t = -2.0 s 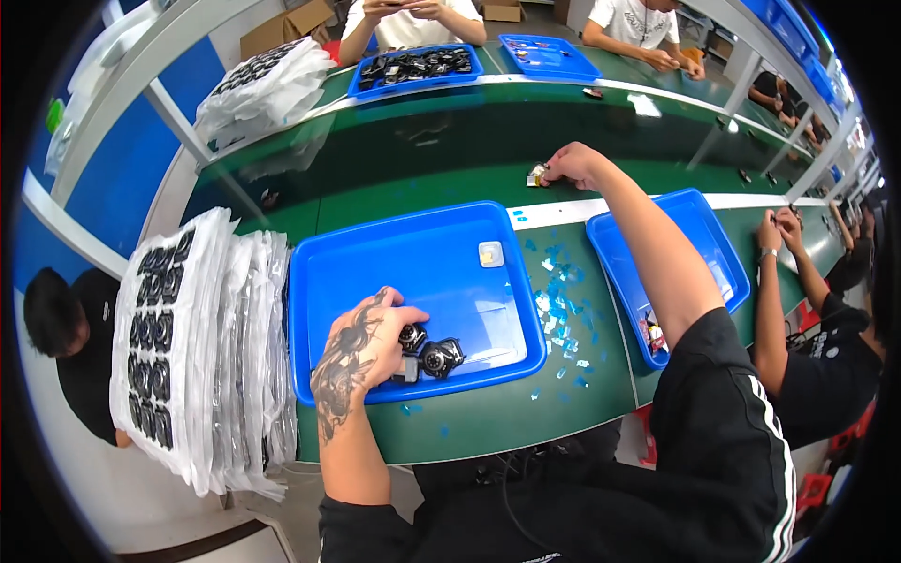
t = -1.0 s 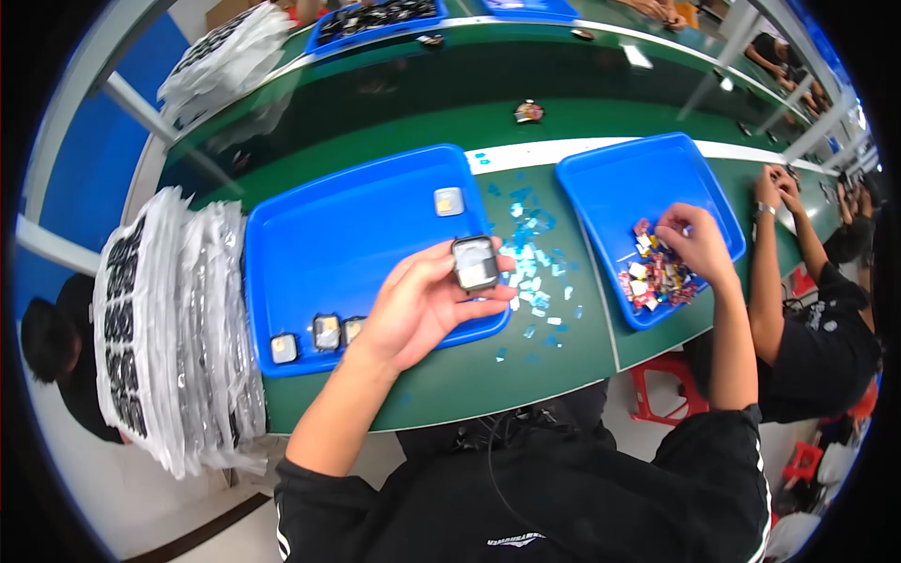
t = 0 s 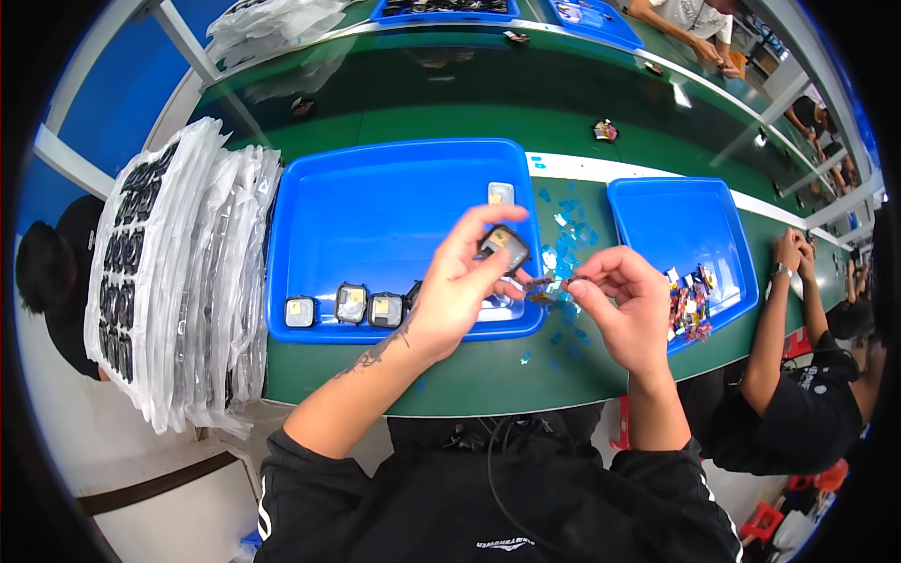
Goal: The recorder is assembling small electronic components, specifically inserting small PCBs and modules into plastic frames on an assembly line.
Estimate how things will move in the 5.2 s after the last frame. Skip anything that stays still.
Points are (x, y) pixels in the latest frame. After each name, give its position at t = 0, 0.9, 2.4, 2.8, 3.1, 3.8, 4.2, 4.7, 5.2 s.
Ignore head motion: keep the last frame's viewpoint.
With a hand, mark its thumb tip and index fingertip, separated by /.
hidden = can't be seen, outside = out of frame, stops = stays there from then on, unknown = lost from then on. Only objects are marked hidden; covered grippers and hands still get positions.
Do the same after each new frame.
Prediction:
black watch case: (504, 249) (527, 273) (553, 268) (555, 265) (564, 262) (566, 272) (567, 271) (557, 264) (553, 284)
red circuit board with battery: (545, 289) (567, 312) (559, 300) (559, 291) (559, 299) (564, 305) (555, 312) (581, 294) (574, 303)
left hand: (514, 253)/(529, 225) (550, 315)/(554, 302) (544, 284)/(546, 236) (548, 286)/(557, 242) (547, 290)/(561, 244) (546, 301)/(562, 256) (541, 296)/(558, 253) (530, 298)/(565, 268) (537, 306)/(561, 287)
right hand: (570, 286)/(575, 273) (574, 296)/(572, 301) (563, 290)/(563, 267) (569, 288)/(569, 269) (565, 283)/(570, 275) (566, 294)/(577, 293) (560, 294)/(598, 286) (569, 306)/(580, 272) (588, 307)/(587, 288)

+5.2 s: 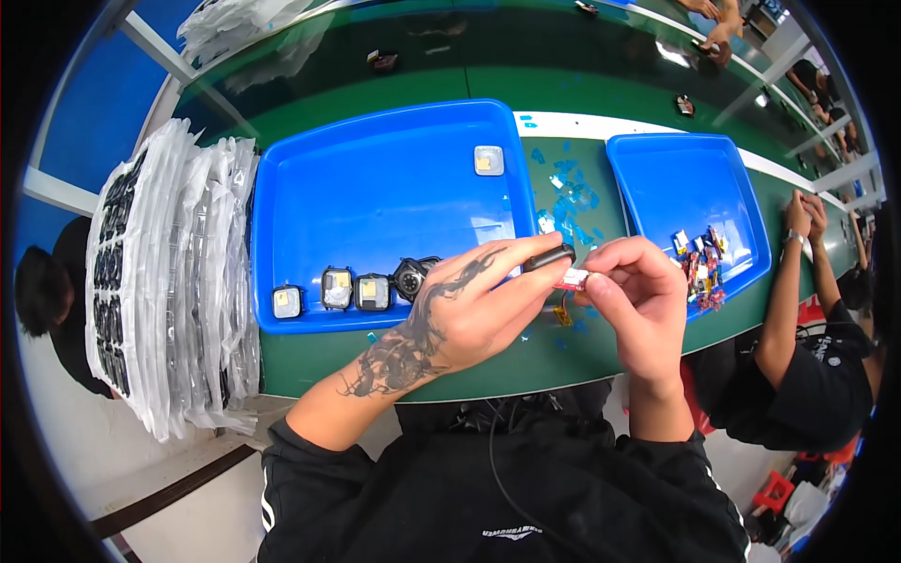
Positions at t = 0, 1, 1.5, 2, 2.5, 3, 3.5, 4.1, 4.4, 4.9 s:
black watch case: (548, 259) (564, 258) (568, 262) (550, 88) (592, 73) (636, 91) stops
red circuit board with battery: (573, 280) (566, 278) (561, 269) (545, 87) (585, 68) (635, 89) stops
black watch case: hidden hidden hidden hidden (441, 237) (536, 243) (498, 259) (497, 251) (518, 252) (544, 265)
red circuit board with battery: hidden hidden hidden hidden hidden hidden hidden (726, 242) (718, 270) (576, 296)
left hand: (533, 282)/(558, 260) (541, 290)/(563, 253) (538, 284)/(562, 240) (414, 281)/(423, 233) (449, 259)/(442, 238) (538, 281)/(534, 215) (497, 250)/(510, 245) (503, 243)/(505, 219) (530, 254)/(541, 222) (577, 319)/(584, 287)
right hand: (589, 281)/(587, 261) (567, 288)/(597, 253) (557, 274)/(596, 244) (554, 96)/(563, 75) (570, 92)/(575, 85) (561, 248)/(554, 235) (676, 258)/(684, 251) (740, 257)/(740, 244) (725, 266)/(732, 256) (621, 285)/(623, 267)

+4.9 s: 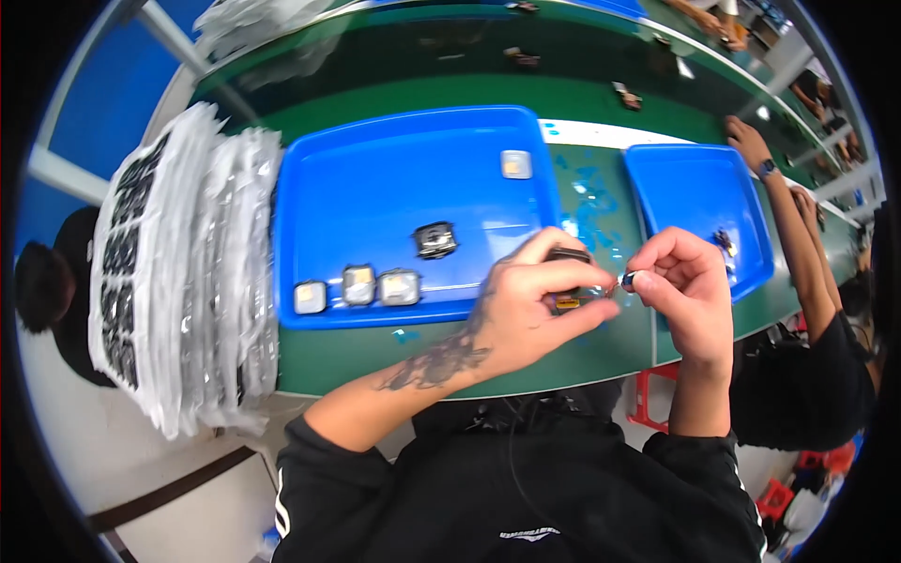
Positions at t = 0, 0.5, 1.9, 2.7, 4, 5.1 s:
black watch case: (567, 262) (550, 251) (554, 264) (567, 231) (562, 239) (568, 252)
red circuit board with battery: (598, 290) (567, 283) (586, 305) (568, 262) (588, 264) (593, 277)
left hand: (599, 312)/(605, 281) (581, 293)/(579, 284) (572, 277)/(586, 272) (558, 263)/(564, 199) (543, 240)/(554, 204) (565, 283)/(584, 258)
right hand: (640, 278)/(641, 261) (602, 253)/(601, 235) (596, 271)/(587, 249) (567, 257)/(577, 246) (580, 271)/(594, 245) (606, 268)/(605, 268)

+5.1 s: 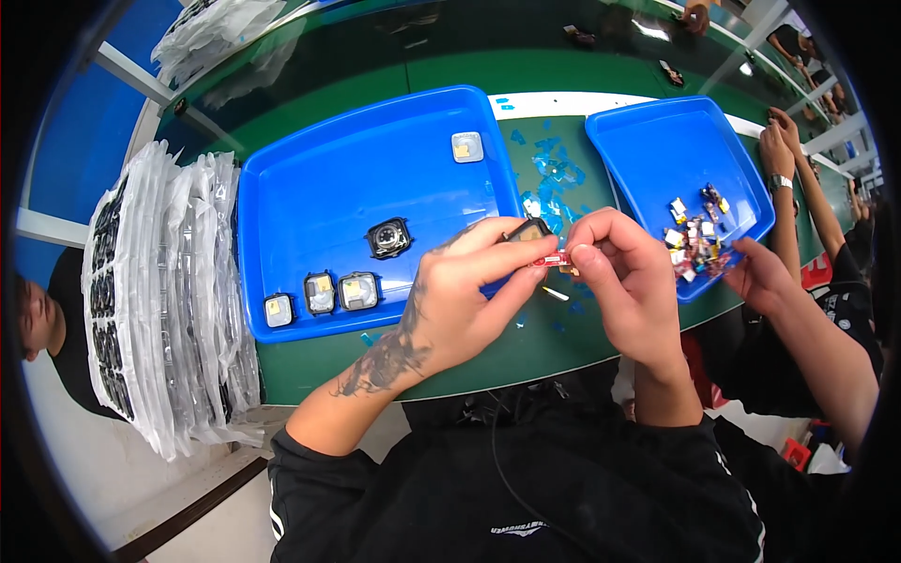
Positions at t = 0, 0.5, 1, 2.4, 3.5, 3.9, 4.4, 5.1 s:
black watch case: (528, 236) (540, 255) (526, 242) (511, 55) (562, 54) stops
red circuit board with battery: (558, 262) (546, 253) (519, 248) (502, 57) (560, 53) stops
black watch case: (389, 238) (389, 238) (389, 238) (423, 228) (460, 200) (441, 187) (466, 224) (445, 245)
left hand: (529, 271)/(547, 241) (540, 270)/(550, 234) (531, 266)/(519, 207) (421, 250)/(412, 211) (453, 198)/(470, 174) (454, 206)/(470, 196) (441, 276)/(446, 248) (453, 267)/(460, 249)
right hand: (572, 250)/(572, 250) (562, 262)/(577, 235) (543, 259)/(568, 223) (507, 50)/(524, 38) (672, 137)/(681, 139) (727, 153)/(726, 144) (530, 271)/(545, 252) (507, 270)/(522, 252)

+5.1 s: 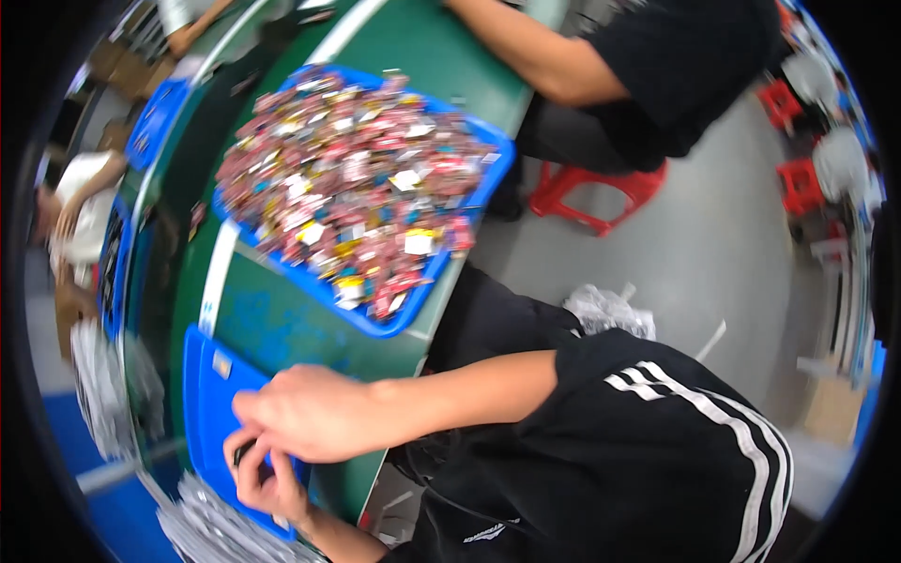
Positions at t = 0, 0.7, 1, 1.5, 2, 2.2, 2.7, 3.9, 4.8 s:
black watch case: (245, 455) (251, 416) (256, 423) (237, 413) (235, 408) (246, 407) (248, 418) (246, 401) (263, 391)
red circuit board with battery: hidden (281, 422) (283, 431) (256, 418) (285, 356) (270, 394) (313, 418) (277, 429) (284, 411)
left hand: (279, 439)/(268, 430) (276, 401)/(276, 390) (271, 414)/(278, 401) (259, 406)/(243, 380) (249, 405)/(235, 374) (262, 404)/(246, 368) (241, 420)/(216, 402) (256, 402)/(246, 375) (276, 418)/(256, 385)
right hand: (275, 435)/(272, 416) (279, 362)/(263, 365) (275, 387)/(257, 385) (271, 373)/(266, 366) (312, 299)/(304, 292) (294, 349)/(279, 341) (298, 410)/(287, 407) (272, 402)/(264, 394) (274, 404)/(270, 400)

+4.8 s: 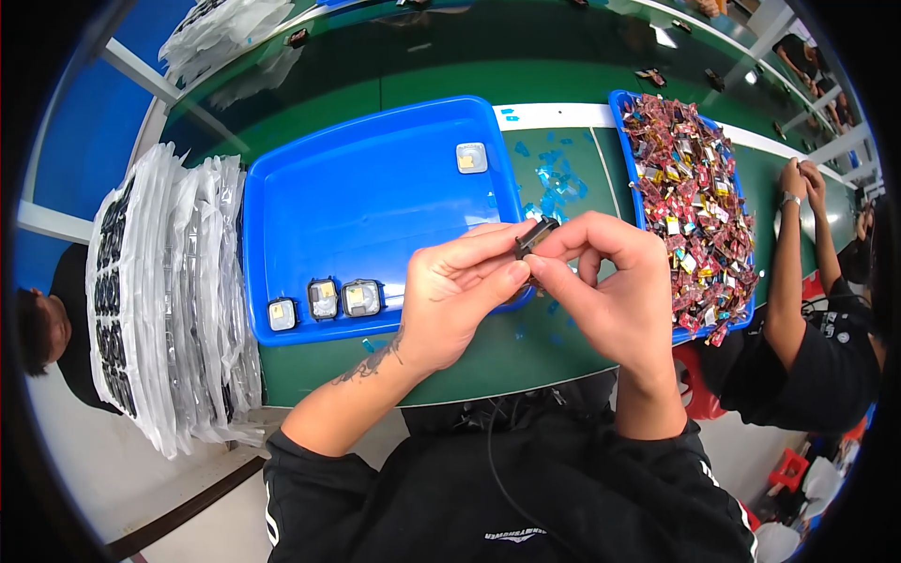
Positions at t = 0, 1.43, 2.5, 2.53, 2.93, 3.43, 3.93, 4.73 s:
black watch case: (535, 236) (527, 253) (531, 247) (533, 246) (537, 97) (530, 69) (516, 67) (516, 67)
red circuit board with battery: (535, 274) (535, 260) (534, 245) (536, 245) (533, 105) (523, 69) (513, 65) (513, 65)
left hand: (521, 270)/(530, 224) (518, 267)/(527, 253) (524, 272)/(507, 207) (524, 272)/(507, 208) (537, 280)/(537, 222) (554, 314)/(564, 297) (580, 363)/(578, 350) (586, 189)/(593, 208)
right hand: (542, 261)/(550, 256) (556, 255)/(558, 252) (542, 263)/(577, 202) (542, 263)/(576, 201) (544, 104)/(557, 60) (529, 65)/(546, 52) (712, 110)/(707, 106) (742, 161)/(747, 194)

